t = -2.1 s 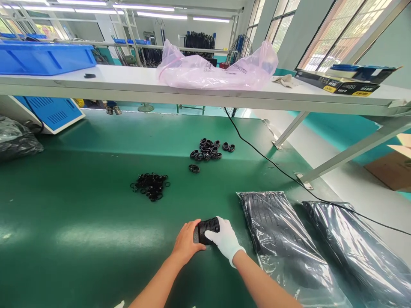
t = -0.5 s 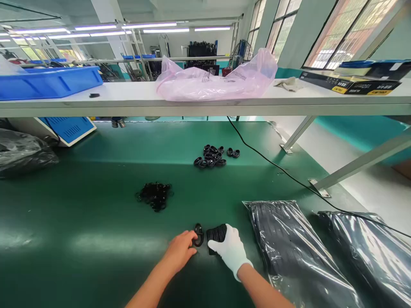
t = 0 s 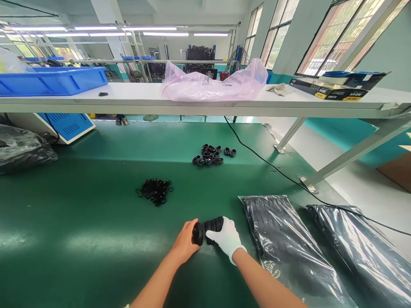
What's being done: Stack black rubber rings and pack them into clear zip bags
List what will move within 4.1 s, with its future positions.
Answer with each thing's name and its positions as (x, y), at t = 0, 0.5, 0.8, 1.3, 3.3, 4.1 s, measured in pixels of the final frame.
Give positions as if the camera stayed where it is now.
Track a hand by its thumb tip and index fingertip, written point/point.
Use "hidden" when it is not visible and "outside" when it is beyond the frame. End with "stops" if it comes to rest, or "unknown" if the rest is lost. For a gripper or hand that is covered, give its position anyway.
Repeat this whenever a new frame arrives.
stack of black rubber rings: (214, 229) (213, 231) (211, 230) (212, 235) hidden outside
clear zip bag filled with black rings: (289, 248) (289, 248) (289, 248) (289, 248) (289, 248) (299, 245)
left hand: (196, 247)/(199, 220) (202, 248)/(202, 222) (202, 247)/(202, 222) (210, 257)/(204, 232) (292, 306)/(293, 287) (295, 298)/(295, 297)
right hand: (210, 232)/(220, 220) (210, 231)/(221, 219) (208, 235)/(227, 215) (214, 240)/(222, 215) unknown

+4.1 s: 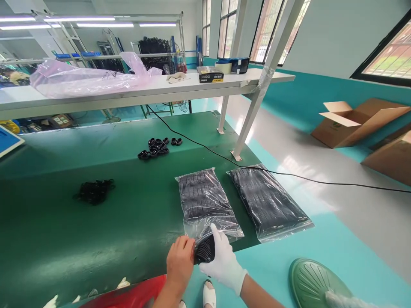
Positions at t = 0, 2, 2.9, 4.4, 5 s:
stack of black rubber rings: (205, 249) (204, 224) (204, 214) (193, 216) (193, 216)
clear zip bag filled with black rings: (207, 206) (197, 205) (199, 203) (198, 209) (196, 210)
right hand: (208, 265)/(213, 226) (209, 241)/(212, 226) (211, 241)/(208, 235) (191, 254)/(182, 243) (192, 255)/(183, 244)

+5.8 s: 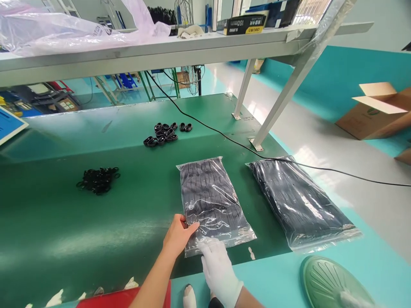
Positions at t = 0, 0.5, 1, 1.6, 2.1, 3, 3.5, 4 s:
clear zip bag filled with black rings: (212, 204) (212, 203) (212, 202) (210, 203) (206, 203) (209, 204) (211, 203) (210, 193)
right hand: (210, 255)/(198, 244) (210, 253)/(203, 238) (210, 255)/(205, 238) (252, 230)/(252, 226) (244, 223)/(248, 227) (252, 214)/(252, 220) (253, 208)/(257, 216) (255, 204)/(258, 213)

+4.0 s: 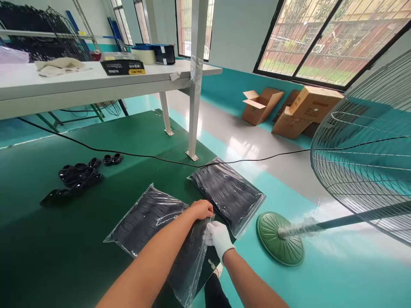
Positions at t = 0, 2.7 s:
left hand: (212, 215)/(213, 216) (210, 206)/(207, 204)
right hand: (204, 221)/(210, 227) (189, 288)/(197, 286)

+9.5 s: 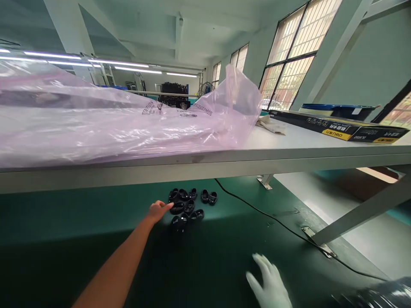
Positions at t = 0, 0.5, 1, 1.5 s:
pile of black rubber ring bundles: (186, 208) (187, 208) (187, 223) (186, 243)
left hand: (174, 204)/(167, 206) (180, 194)/(174, 192) (178, 210)/(174, 201) (182, 225)/(179, 210)

